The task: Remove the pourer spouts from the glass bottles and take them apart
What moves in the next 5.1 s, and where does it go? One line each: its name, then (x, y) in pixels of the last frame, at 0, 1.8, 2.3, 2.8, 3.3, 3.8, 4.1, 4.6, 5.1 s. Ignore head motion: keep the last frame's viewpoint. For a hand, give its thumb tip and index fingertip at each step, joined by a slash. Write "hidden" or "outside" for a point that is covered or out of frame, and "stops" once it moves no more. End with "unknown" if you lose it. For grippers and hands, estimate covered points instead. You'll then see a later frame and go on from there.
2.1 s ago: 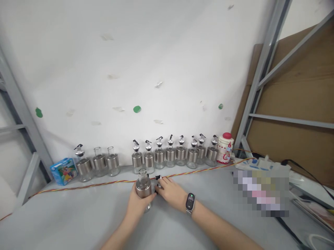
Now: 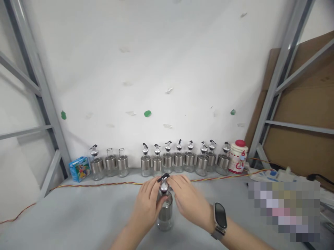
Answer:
glass bottle with steel sleeve: (165, 210) (135, 164) stops
glass bottle with steel sleeve: (122, 164) (122, 164) (121, 163) (123, 172) (124, 177) (137, 182) (149, 184) (155, 188) (156, 191)
black and silver pourer spout: (164, 183) (135, 148) stops
black and silver pourer spout: hidden (168, 187) (168, 187) (168, 187) (168, 187) (173, 193) (167, 170) (156, 161) (155, 168)
left hand: (163, 196)/(164, 181) (117, 177)/(117, 176) unknown
right hand: (175, 191)/(164, 186) (120, 168)/(119, 162) (115, 163)/(118, 157) (119, 172)/(118, 167) (171, 193)/(166, 186) (172, 195)/(174, 195) (168, 165)/(170, 172) (152, 161)/(150, 155) (153, 166)/(143, 162)

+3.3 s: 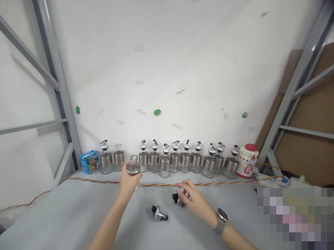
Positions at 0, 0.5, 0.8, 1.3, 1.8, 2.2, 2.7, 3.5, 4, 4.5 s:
glass bottle with steel sleeve: (134, 172) (146, 177) (157, 180) (164, 185) (165, 187) (165, 190) (163, 189) (163, 190) (149, 187) (135, 168)
black and silver pourer spout: (178, 199) (180, 191) (175, 168) (165, 159) (164, 165) (165, 167) (164, 168) (162, 169) (149, 165) (134, 153)
black and silver pourer spout: (159, 214) (159, 214) (159, 214) (159, 214) (159, 214) (159, 214) (159, 214) (159, 214) (159, 214) (156, 207)
left hand: (142, 174)/(135, 165) (154, 175)/(148, 166) (161, 179)/(154, 165) (167, 186)/(159, 169) (166, 188)/(161, 171) (165, 190)/(164, 174) (164, 183)/(159, 163) (161, 177)/(162, 165) (149, 171)/(148, 161) (142, 173)/(134, 165)
right hand: (179, 191)/(173, 184) (179, 193)/(181, 193) (177, 163)/(178, 170) (162, 158)/(159, 153) (162, 163)/(153, 159) (164, 165)/(154, 160) (178, 172)/(171, 161) (167, 174)/(161, 168) (172, 200)/(167, 192) (156, 241)/(150, 209)

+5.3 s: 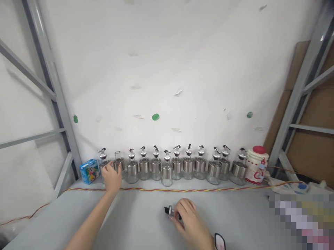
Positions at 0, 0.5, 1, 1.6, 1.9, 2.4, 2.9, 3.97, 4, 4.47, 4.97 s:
glass bottle with steel sleeve: (118, 166) (122, 166) (117, 168) (177, 211) (178, 211) (178, 213) (179, 217) (182, 222) (182, 222) (181, 219) (146, 188)
black and silver pourer spout: (172, 212) (177, 210) (180, 207) (195, 178) (194, 181) (182, 186) (179, 192) (179, 193) (179, 193) (179, 195) (140, 167)
left hand: (120, 165)/(113, 162) (125, 165)/(116, 161) (125, 168)/(110, 161) (180, 216)/(173, 192) (179, 220)/(173, 196) (180, 224)/(171, 197) (181, 220)/(171, 191) (175, 203)/(177, 192) (175, 203)/(177, 192) (176, 208)/(176, 192) (155, 189)/(144, 179)
right hand: (175, 217)/(175, 218) (180, 214)/(173, 205) (184, 214)/(177, 203) (196, 183)/(194, 174) (198, 185)/(191, 175) (187, 177)/(180, 176) (185, 187)/(175, 180) (184, 210)/(176, 199) (183, 210)/(176, 199) (182, 211)/(174, 191) (181, 220)/(179, 191)

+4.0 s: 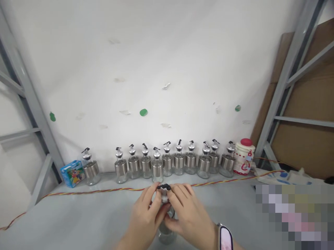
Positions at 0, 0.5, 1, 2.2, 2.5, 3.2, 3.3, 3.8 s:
glass bottle with steel sleeve: (167, 223) (166, 219) (132, 188) (109, 172) hidden hidden hidden hidden
glass bottle with steel sleeve: (227, 164) (227, 164) (227, 164) hidden (233, 162) (192, 181) (191, 185) (160, 206)
black and silver pourer spout: (164, 192) (164, 194) (125, 166) (105, 152) hidden hidden hidden hidden
black and silver pourer spout: (230, 147) (230, 147) (230, 147) hidden (236, 147) (205, 160) (202, 162) (159, 181)
left hand: (162, 202)/(164, 191) (163, 207)/(162, 191) (143, 188)/(132, 178) (139, 180)/(133, 183) (164, 180)/(162, 181) (167, 178)/(165, 176) (170, 182)/(170, 177) (171, 225)/(160, 195)
right hand: (170, 209)/(162, 198) (168, 210)/(160, 190) (168, 218)/(167, 189) unknown

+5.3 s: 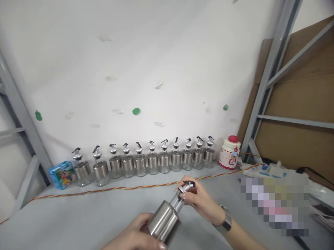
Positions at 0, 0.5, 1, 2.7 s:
glass bottle with steel sleeve: (164, 222) (160, 214) (157, 221) (222, 159)
left hand: (163, 246)/(163, 219) (159, 231)/(159, 204) (148, 219)/(166, 230) (142, 199)/(131, 184)
right hand: (181, 193)/(182, 187) (175, 184)/(177, 190) (181, 190)/(175, 186) (216, 158)/(226, 153)

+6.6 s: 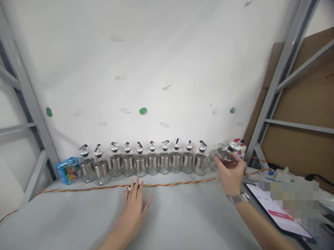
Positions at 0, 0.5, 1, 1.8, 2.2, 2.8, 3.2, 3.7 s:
glass bottle with steel sleeve: (223, 158) (178, 223) (177, 229) (185, 227) (202, 183) (214, 161) stops
black and silver pourer spout: (235, 146) (152, 194) (153, 197) (152, 195) (141, 191) (148, 199) (149, 198) (151, 201)
left hand: (150, 199)/(145, 183) (152, 194)/(153, 186) (157, 196)/(157, 191) (157, 199)/(154, 188) (144, 192)/(144, 184) (146, 205)/(155, 196) (147, 202)/(155, 195) (153, 212)/(160, 198)
right hand: (215, 158)/(229, 153) (175, 200)/(162, 217) (170, 217)/(165, 224) (176, 228)/(172, 225) (194, 183)/(194, 166) (210, 160)/(219, 153) (215, 169)/(213, 167) (197, 166)/(200, 161)

